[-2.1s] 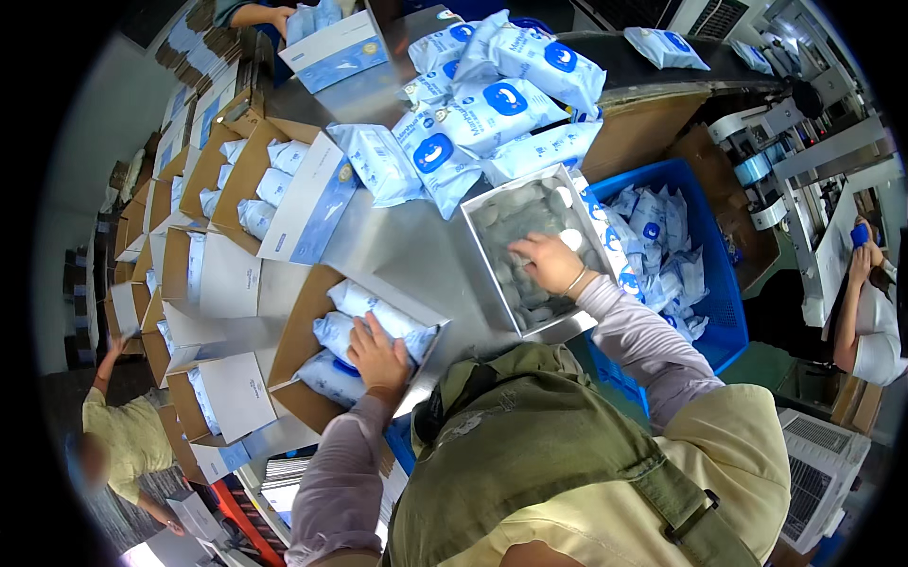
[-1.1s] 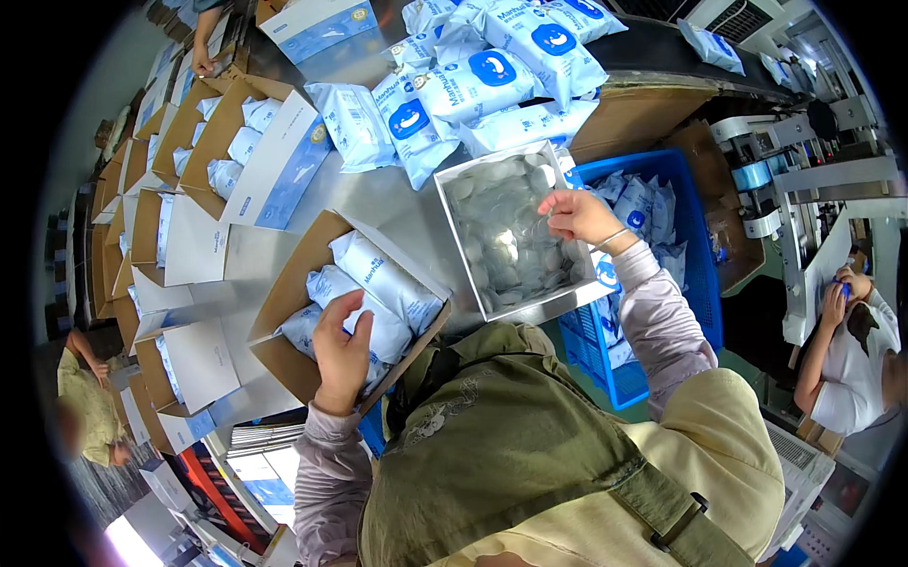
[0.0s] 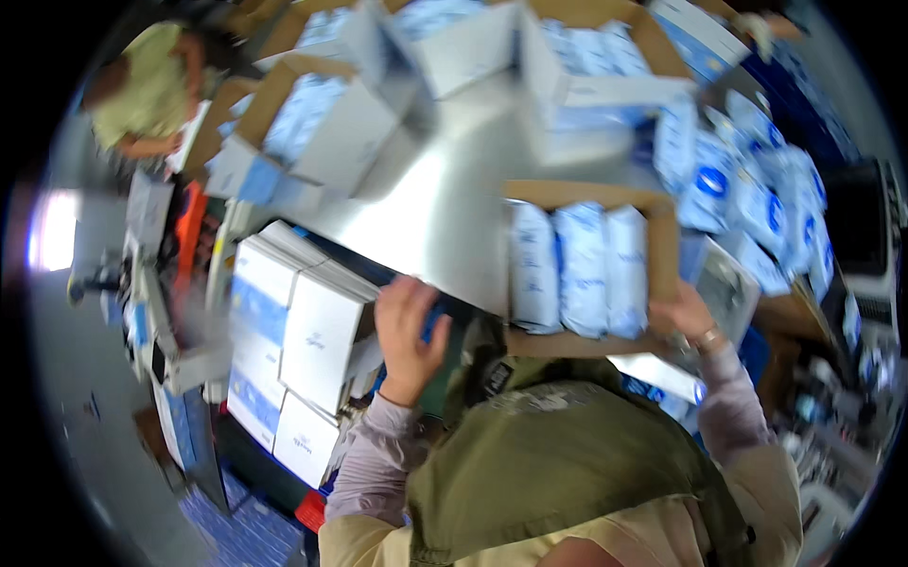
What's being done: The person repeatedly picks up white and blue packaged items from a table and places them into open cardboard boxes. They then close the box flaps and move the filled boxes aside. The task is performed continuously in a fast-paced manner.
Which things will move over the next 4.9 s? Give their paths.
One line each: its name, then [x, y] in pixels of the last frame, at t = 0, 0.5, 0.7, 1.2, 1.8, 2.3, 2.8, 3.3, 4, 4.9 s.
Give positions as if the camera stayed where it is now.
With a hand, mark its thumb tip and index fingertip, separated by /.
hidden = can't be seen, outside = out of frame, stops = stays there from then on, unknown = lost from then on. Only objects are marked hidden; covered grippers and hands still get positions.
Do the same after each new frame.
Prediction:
white and blue cardboard box: [589, 269] [370, 142] [332, 134] [327, 120] stops
white and blue cardboard box: [291, 354] [280, 352] [271, 363] [363, 296] [482, 237] [446, 244] [500, 235] [495, 236] [493, 225] [482, 202]
blue wet wipes pack: hidden hidden hidden hidden [767, 217] [767, 217] [767, 217] [749, 197] [499, 213] [450, 223]
blue wet wipes pack: hidden hidden hidden hidden [712, 184] [712, 184] [712, 184] [712, 184] [712, 184] [694, 176]
left hand: [452, 324]/[428, 288] [367, 344]/[334, 321] [339, 357]/[325, 338] [230, 373]/[227, 354] [388, 318]/[369, 223] [352, 257]/[348, 220] [504, 316]/[507, 288] [562, 305]/[544, 288] [585, 293]/[583, 283] [694, 211]/[689, 160]
right hand: [650, 308]/[650, 277] [398, 178]/[404, 179] [357, 133]/[367, 140] [532, 136]/[562, 91] [570, 195]/[583, 128] [467, 312]/[472, 238] [611, 295]/[615, 281] [750, 219]/[750, 180] [482, 201]/[476, 209] [780, 260]/[806, 242]

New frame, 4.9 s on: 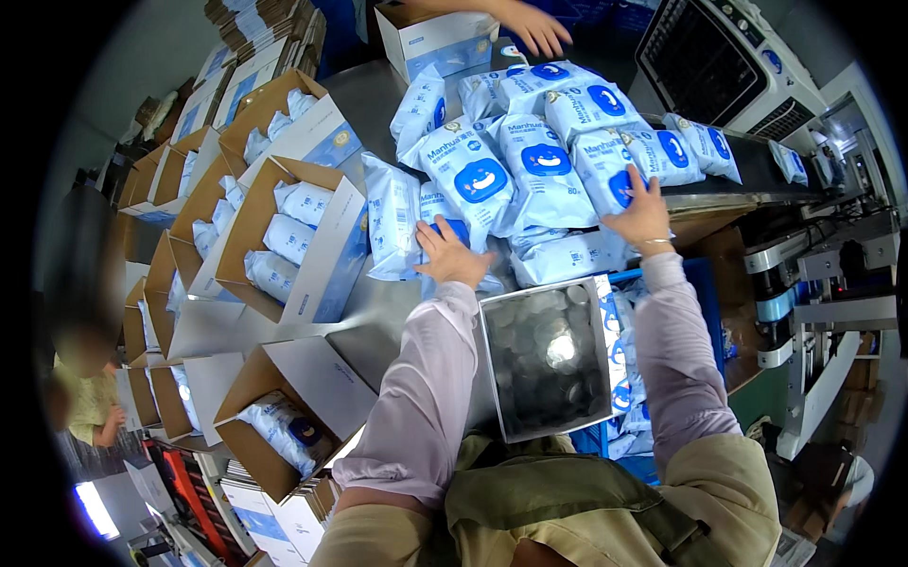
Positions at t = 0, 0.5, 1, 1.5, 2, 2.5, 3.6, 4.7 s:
white and blue cardboard box: [291, 414] [291, 414] [291, 414] [291, 414] [291, 414] [291, 414] [291, 414] [322, 404]
blue wet wipes pack: [447, 234] [367, 350] [259, 425] [303, 440] [336, 416] [347, 397] [323, 416] [323, 416]
blue wet wipes pack: [610, 173] [670, 289] [292, 406] [335, 416] [378, 401] [372, 389] hidden [346, 390]
left hand: [482, 255]/[437, 219] [352, 414]/[349, 339] [286, 445]/[274, 404] [297, 417]/[285, 394] [317, 390]/[317, 388] [336, 358]/[324, 362] [443, 394]/[441, 393] [331, 482]/[322, 483]
right hand: [613, 217]/[633, 166] [709, 317]/[692, 306] [313, 439]/[295, 381] [313, 428]/[298, 374] [363, 382]/[351, 355] [382, 458]/[376, 448] [540, 361]/[518, 345] [376, 405]/[387, 367]

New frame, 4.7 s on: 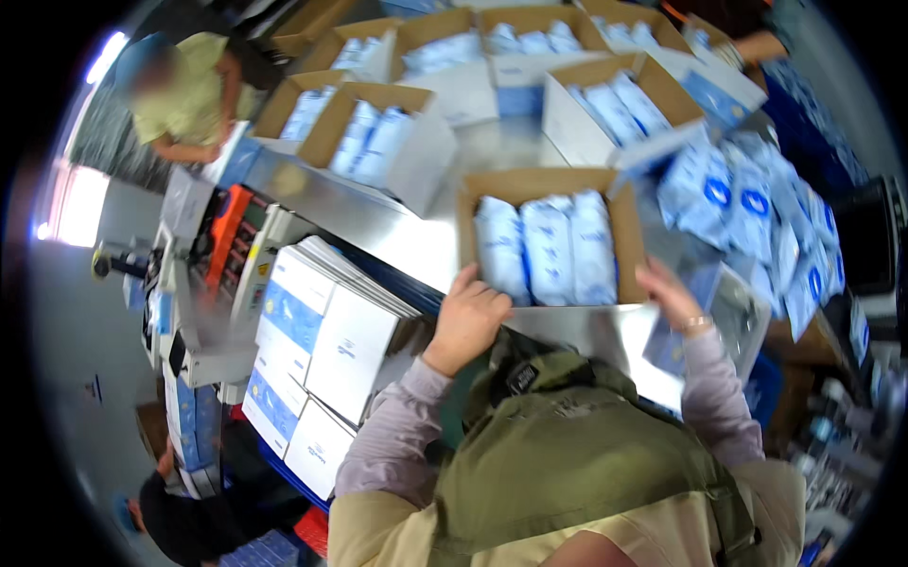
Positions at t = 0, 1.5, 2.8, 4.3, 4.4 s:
white and blue cardboard box: [550, 244] [368, 146] stops
white and blue cardboard box: [315, 369] [564, 268] [572, 237] [527, 226] [535, 223]
blue wet wipes pack: hidden hidden [749, 185] [477, 223] [477, 223]
left hand: [503, 318]/[496, 312] [423, 263]/[424, 261] [613, 309]/[608, 272] [594, 270]/[581, 236] [601, 263]/[591, 223]
right hand: [638, 274]/[635, 258] [703, 219]/[712, 212] [729, 199]/[756, 185] [575, 222]/[568, 181] [639, 209]/[642, 173]

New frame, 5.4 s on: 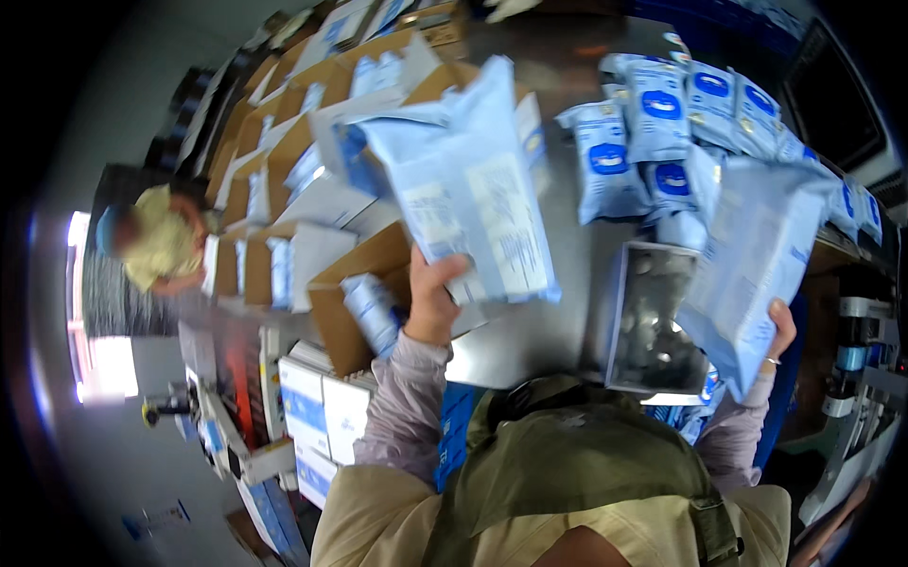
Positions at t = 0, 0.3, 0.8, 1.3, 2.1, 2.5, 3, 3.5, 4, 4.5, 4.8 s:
white and blue cardboard box: [372, 298] [372, 298] [372, 298] [398, 299] [491, 322] [500, 322] [486, 324] [453, 334] [325, 296] [291, 295] [291, 295]
white and blue cardboard box: hidden hidden hidden hidden hidden hidden [321, 446] [321, 446] [318, 442] [286, 468] [346, 381]
blue wet wipes pack: [465, 191] [339, 294] [397, 290] [395, 280] [466, 291] [292, 307] stops
blue wet wipes pack: [752, 269] [392, 274] [433, 266] [534, 310] stops
small clear plastic piece: hidden hidden hidden hidden [649, 300] [679, 301] [508, 326] hidden hidden hidden hidden
left hand: [449, 263]/[451, 222] [357, 334]/[354, 293] [412, 321]/[391, 307] [443, 322]/[431, 274] [523, 366]/[532, 307] [521, 355]/[527, 309] [454, 377]/[437, 352] [420, 392]/[410, 389] [387, 402]/[363, 392] [226, 552]/[227, 546] [278, 423]/[283, 420]
right hand: [773, 303]/[748, 279] [403, 331]/[415, 249] [429, 330]/[431, 306] [643, 307]/[649, 282] [653, 311]/[647, 298] [686, 304]/[685, 292] [525, 337]/[515, 326] [542, 360]/[542, 312] [380, 315]/[380, 289] [329, 303]/[325, 272] [454, 260]/[462, 190]

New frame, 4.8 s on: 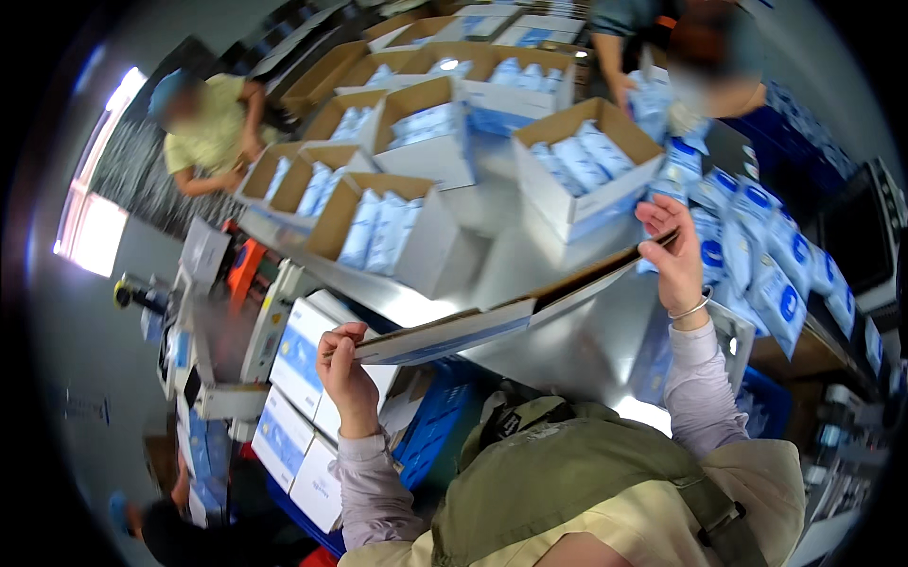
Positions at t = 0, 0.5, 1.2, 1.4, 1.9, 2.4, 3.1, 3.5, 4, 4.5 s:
white and blue cardboard box: [511, 312] [558, 305] [555, 314] [543, 283] [509, 295] [503, 292] [485, 261] [499, 250] hidden hidden
blue wet wipes pack: hidden [687, 215] [687, 215] [687, 215] [674, 219] [637, 277] [474, 280] stops
blue wet wipes pack: hidden hidden [708, 248] [708, 248] [708, 248] [708, 248] [708, 248] [692, 240] [701, 252] [476, 217]
blue wet wipes pack: hidden hidden [775, 297] [775, 297] [775, 297] [775, 297] [775, 297] [746, 281] [790, 383] [614, 252]
left hand: [340, 347]/[346, 346] [404, 350]/[404, 327] [474, 325]/[486, 320] [479, 322]/[484, 314] [563, 359]/[553, 342] [586, 359]/[581, 339] [575, 309]/[561, 274] [719, 256]/[727, 241] [703, 250]/[703, 223] [475, 283]/[490, 243]
right hand: [640, 245]/[650, 200] [665, 249]/[663, 217] [591, 352]/[599, 294] [614, 350]/[618, 309] [649, 233]/[683, 206] [647, 275]/[636, 263] [570, 255]/[567, 223] [752, 318]/[764, 281] [787, 398]/[797, 384] [623, 284]/[636, 239]

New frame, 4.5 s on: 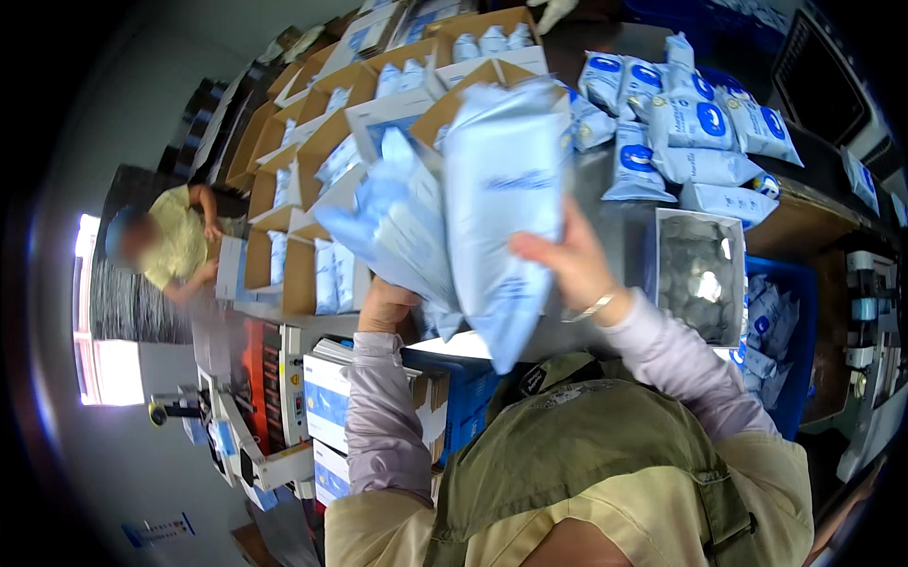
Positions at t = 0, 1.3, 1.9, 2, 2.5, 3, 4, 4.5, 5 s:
white and blue cardboard box: hidden [483, 287] [485, 300] [485, 300] [485, 300] [485, 300] [485, 300] [490, 305] [398, 286]
blue wet wipes pack: [397, 227] [488, 302] [480, 323] [483, 319] [495, 302] stops
blue wet wipes pack: [504, 213] [530, 293] stops
small clear plastic piece: hidden hidden hidden hidden [688, 280] [689, 279] [504, 293] hidden hidden
left hand: [418, 287]/[422, 244] [513, 296]/[501, 256] [524, 258]/[513, 262] [526, 259]/[514, 260] [513, 292]/[513, 268] [565, 275]/[571, 261] [506, 295]/[498, 293] [479, 375]/[462, 362] [400, 344]/[384, 346]
right hand: [526, 241]/[535, 185] [593, 232]/[584, 220] [683, 283]/[687, 261] [685, 277]/[687, 263] [705, 278]/[709, 277] [697, 285]/[698, 276] [644, 267]/[645, 248] [686, 255]/[686, 248] [468, 297]/[462, 257]

